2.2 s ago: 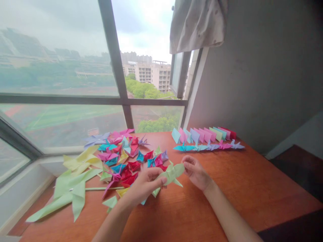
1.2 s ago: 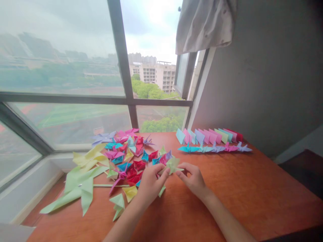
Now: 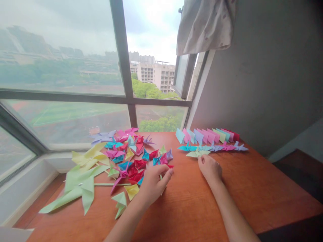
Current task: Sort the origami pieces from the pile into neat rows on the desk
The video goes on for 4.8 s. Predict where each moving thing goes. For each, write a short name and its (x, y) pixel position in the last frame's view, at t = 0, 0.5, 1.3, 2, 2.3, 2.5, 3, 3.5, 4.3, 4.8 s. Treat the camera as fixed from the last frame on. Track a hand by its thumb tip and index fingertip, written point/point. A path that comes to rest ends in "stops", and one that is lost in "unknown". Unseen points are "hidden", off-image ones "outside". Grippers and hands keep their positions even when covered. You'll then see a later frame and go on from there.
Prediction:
lavender paper crane: (148, 141) (148, 141) (165, 150) (187, 162) (185, 161) (184, 164) (181, 181) (185, 191) (172, 170) (204, 150)
left hand: (173, 171)/(170, 181) (173, 172)/(171, 181) (158, 142)/(157, 140) (189, 183)/(197, 173) (184, 189)/(191, 187) (170, 173)/(172, 172) (177, 182)/(176, 189) (180, 193)/(178, 203) (172, 177)/(169, 187) (183, 204)/(183, 211)
right hand: (200, 158)/(201, 162) (200, 157)/(201, 162) (186, 163)/(188, 170) (187, 160)/(181, 163) (188, 162)/(183, 162) (188, 163)/(183, 164) (182, 175)/(183, 177) (194, 185)/(190, 191) (180, 175)/(180, 175) (210, 152)/(211, 157)

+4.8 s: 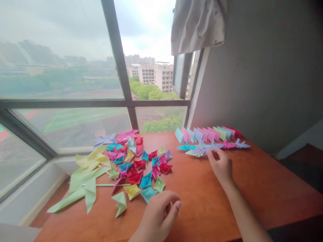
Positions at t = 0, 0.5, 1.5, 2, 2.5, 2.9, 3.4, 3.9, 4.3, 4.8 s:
lavender paper crane: (201, 149) (212, 154) stops
magenta paper crane: (114, 155) (114, 155) (114, 155) (114, 155) (114, 155) (114, 152) (165, 171) (175, 195) (175, 212) (174, 203)
left hand: (179, 203)/(179, 210) (175, 212)/(177, 221) (174, 212)/(176, 220) (157, 190)/(160, 194) (108, 151)/(106, 153) (109, 153)/(108, 155) (159, 177)/(159, 179) (164, 197)/(162, 185) (171, 216)/(169, 223) (167, 204)/(167, 214)
right hand: (208, 151)/(209, 156) (217, 155)/(218, 159) (215, 154)/(216, 158) (184, 164)/(186, 171) (183, 166)/(186, 172) (183, 166)/(185, 172) (179, 175)/(172, 180) (177, 198)/(177, 201) (182, 210)/(183, 215) (188, 197)/(189, 205)

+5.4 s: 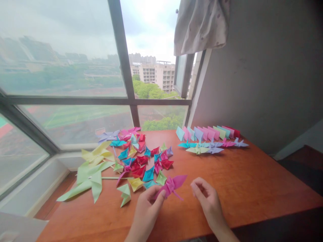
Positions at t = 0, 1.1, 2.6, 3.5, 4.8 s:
magenta paper crane: (171, 186) (217, 163) (228, 149) stops
magenta paper crane: (126, 170) (126, 170) (126, 170) (126, 170) (137, 169)
left hand: (167, 190)/(166, 198) (176, 203)/(178, 210) (176, 204)/(178, 209) (148, 185)/(151, 184) (132, 176)/(129, 172)
right hand: (193, 185)/(192, 192) (222, 168)/(224, 170) (227, 151)/(227, 152) (189, 168)/(188, 171) (189, 168)/(189, 171)

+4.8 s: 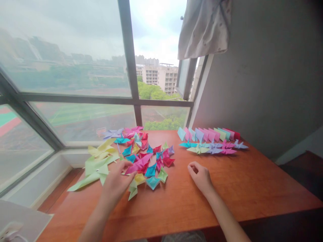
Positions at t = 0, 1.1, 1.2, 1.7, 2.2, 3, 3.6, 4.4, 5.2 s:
magenta paper crane: (141, 164) (184, 193) (184, 192) (175, 185) (187, 177) (238, 152) stops
left hand: (136, 170)/(133, 167) (179, 196)/(180, 206) (176, 196)/(178, 206) (173, 190)/(171, 200) (177, 196)/(175, 209) (178, 199)/(175, 211) (178, 199)/(175, 210) (178, 198)/(177, 208) (134, 184)/(135, 176)
right hand: (189, 166)/(189, 169) (193, 188)/(191, 185) (194, 186)/(192, 184) (197, 180)/(195, 182) (193, 183)/(192, 187) (242, 156)/(242, 158) (240, 154)/(240, 154) unknown

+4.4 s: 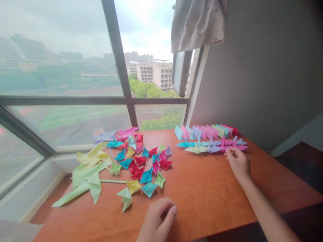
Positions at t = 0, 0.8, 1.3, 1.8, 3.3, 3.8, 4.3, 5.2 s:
light green paper boat: (125, 199) (126, 197) (122, 186) stops
turquoise paper crane: (115, 144) (115, 144) (115, 144) (115, 144) (174, 173) (177, 178) (165, 162) (185, 158)
left hand: (177, 207)/(176, 218) (127, 195)/(128, 186) (124, 172)/(125, 168) (112, 147)/(114, 145) (170, 173)/(170, 178) (172, 180)/(168, 189) (162, 168)/(161, 175) (167, 173)/(167, 182)

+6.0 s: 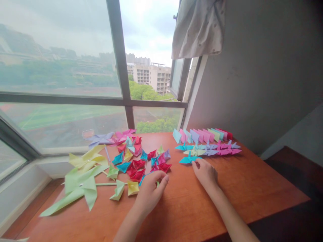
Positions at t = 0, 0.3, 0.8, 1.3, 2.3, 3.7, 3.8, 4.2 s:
light pink paper crane: (119, 140) (119, 140) (118, 140) (117, 140) (178, 199) (172, 210) (172, 212) (169, 214)
left hand: (168, 177)/(168, 185) (168, 177)/(167, 185) (127, 144)/(127, 144) (114, 140)/(114, 142) (172, 193)/(176, 200) (167, 215)/(169, 218) (168, 218)/(168, 220) (164, 218)/(161, 225)
right hand: (194, 162)/(195, 166) (194, 163)/(197, 170) (191, 167)/(195, 175) (192, 166)/(197, 175) (182, 179)/(180, 191) (173, 211)/(173, 214) (173, 213)/(173, 217) (183, 208)/(182, 216)

